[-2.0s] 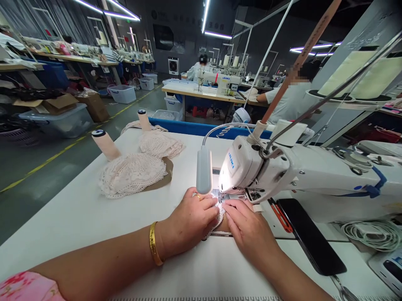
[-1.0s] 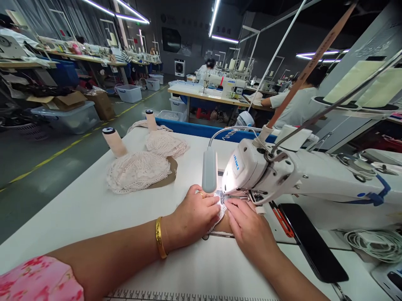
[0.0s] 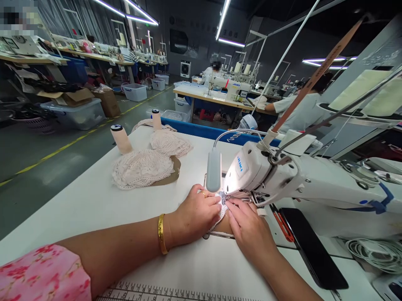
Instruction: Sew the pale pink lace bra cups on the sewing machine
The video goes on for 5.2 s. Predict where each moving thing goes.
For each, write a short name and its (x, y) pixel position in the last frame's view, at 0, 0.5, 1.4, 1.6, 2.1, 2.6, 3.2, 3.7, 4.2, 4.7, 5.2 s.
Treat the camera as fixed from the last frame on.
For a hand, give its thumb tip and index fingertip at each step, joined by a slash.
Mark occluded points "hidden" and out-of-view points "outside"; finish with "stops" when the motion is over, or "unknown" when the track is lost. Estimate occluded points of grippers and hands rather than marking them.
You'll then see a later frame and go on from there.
pale pink lace bra cup: (222, 207) (221, 208) (222, 209) (222, 209) (221, 207) (222, 197) (222, 205) (221, 202) (220, 199) (219, 192) (214, 205)
left hand: (219, 211)/(216, 216) (220, 211)/(215, 216) (221, 211)/(218, 213) (221, 211)/(218, 214) (220, 225)/(214, 224) (215, 201)/(217, 209) (219, 219)/(220, 226) (218, 214)/(221, 219) (217, 217)/(220, 222) (218, 207)/(216, 215) (215, 197)/(212, 203)
right hand: (234, 210)/(225, 203) (235, 212)/(225, 204) (233, 210)/(225, 201) (233, 209)/(225, 201) (233, 216)/(224, 205) (233, 205)/(226, 205) (239, 218)/(227, 216) (239, 215)/(228, 212) (239, 217)/(226, 216) (236, 215)/(225, 209) (222, 227)/(214, 215)

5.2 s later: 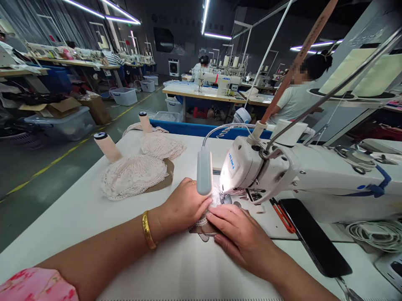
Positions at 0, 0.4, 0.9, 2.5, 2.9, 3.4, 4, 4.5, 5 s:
pale pink lace bra cup: (210, 207) (220, 224) (225, 212) (218, 195) (217, 183) (199, 164) (180, 144) (162, 146) (166, 150)
left hand: (210, 198)/(209, 204) (213, 207)/(215, 212) (219, 221)/(223, 224) (215, 202)/(219, 206) (220, 187)/(215, 187) (222, 171)/(221, 170) (189, 131)/(191, 126) (159, 134)/(156, 129) (160, 145)/(161, 149)
right hand: (221, 229)/(211, 217) (237, 216)/(228, 213) (238, 221)/(223, 220) (239, 212)/(226, 200) (236, 211)/(224, 201) (232, 214)/(223, 208) (235, 216)/(223, 210) stops

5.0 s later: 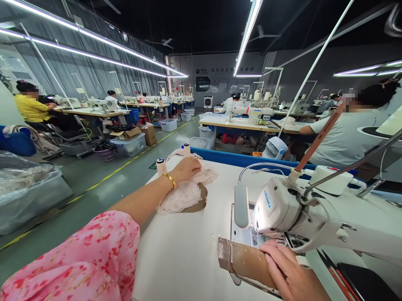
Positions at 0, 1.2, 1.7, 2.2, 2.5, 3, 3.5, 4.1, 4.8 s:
pale pink lace bra cup: (180, 197) (180, 197) (180, 197) (177, 202) (180, 202) (175, 214) outside outside outside
left hand: (199, 169)/(199, 172) (210, 164)/(209, 160) (200, 165)/(198, 161) (190, 187)/(192, 181) (180, 214)/(180, 212) (198, 219)/(198, 223) (236, 272)/(227, 264) (251, 260)/(246, 265) (262, 269)/(260, 259)

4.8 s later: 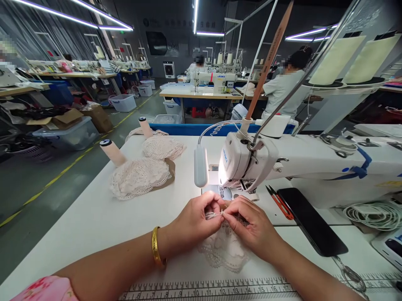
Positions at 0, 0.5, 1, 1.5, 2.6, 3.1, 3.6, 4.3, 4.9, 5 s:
pale pink lace bra cup: (225, 242) (225, 242) (227, 235) (228, 230) (227, 220) (227, 211) (228, 202) (227, 199) (227, 203) (227, 203)
left hand: (224, 217)/(223, 211) (229, 216)/(219, 220) (221, 208)/(221, 214) (221, 211)/(225, 207) (224, 221)/(219, 211) unknown
right hand: (227, 214)/(227, 221) (228, 212)/(231, 220) (227, 199)/(226, 204) (235, 203)/(222, 201) (233, 210)/(221, 203) (162, 225)/(154, 205) unknown

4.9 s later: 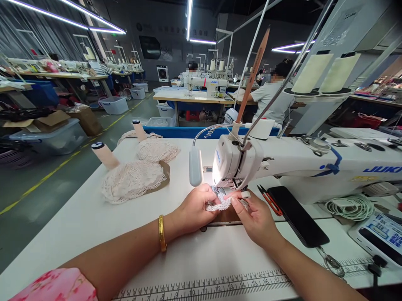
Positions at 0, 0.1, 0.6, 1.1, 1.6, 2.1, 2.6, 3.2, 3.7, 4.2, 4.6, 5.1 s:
pale pink lace bra cup: (221, 203) (221, 203) (219, 202) (219, 206) (220, 200) (220, 199) (219, 198) (218, 193) (217, 193) (216, 193) (213, 189) (212, 185)
left hand: (216, 208)/(216, 211) (216, 207)/(216, 209) (211, 205)/(216, 214) (213, 224)/(215, 233) (212, 214)/(216, 221) (214, 198)/(212, 206) (211, 209)/(217, 216) (208, 203)/(212, 209) (214, 203)/(213, 204) (211, 209)/(216, 213) (211, 201)/(214, 206) (211, 198)/(214, 202)
right hand: (234, 198)/(228, 201) (234, 199)/(228, 202) (233, 201)/(229, 205) (230, 220)/(227, 226) (230, 212)/(225, 214) (223, 207)/(218, 201) (230, 211)/(221, 217) (234, 208)/(220, 207) (232, 202)/(220, 199) (233, 208)/(219, 209) (233, 206)/(219, 204) (233, 204)/(220, 196)

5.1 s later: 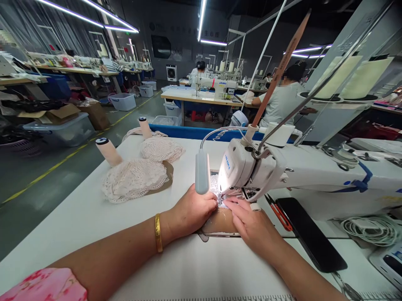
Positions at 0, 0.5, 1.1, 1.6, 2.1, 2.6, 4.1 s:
pale pink lace bra cup: (217, 191) (218, 221) (223, 229) (222, 222) (221, 211) (221, 207) (210, 198)
left hand: (215, 206)/(218, 210) (218, 226)/(210, 222) (218, 220)/(219, 224) (219, 217)/(219, 218) (219, 229)/(216, 237) (214, 224)/(216, 230) (200, 224)/(200, 223)
right hand: (238, 214)/(224, 203) (231, 222)/(215, 216) (238, 220)/(226, 224) (243, 217)/(227, 215) (238, 225)/(223, 228) (236, 224)/(223, 227) (230, 225)/(211, 215)

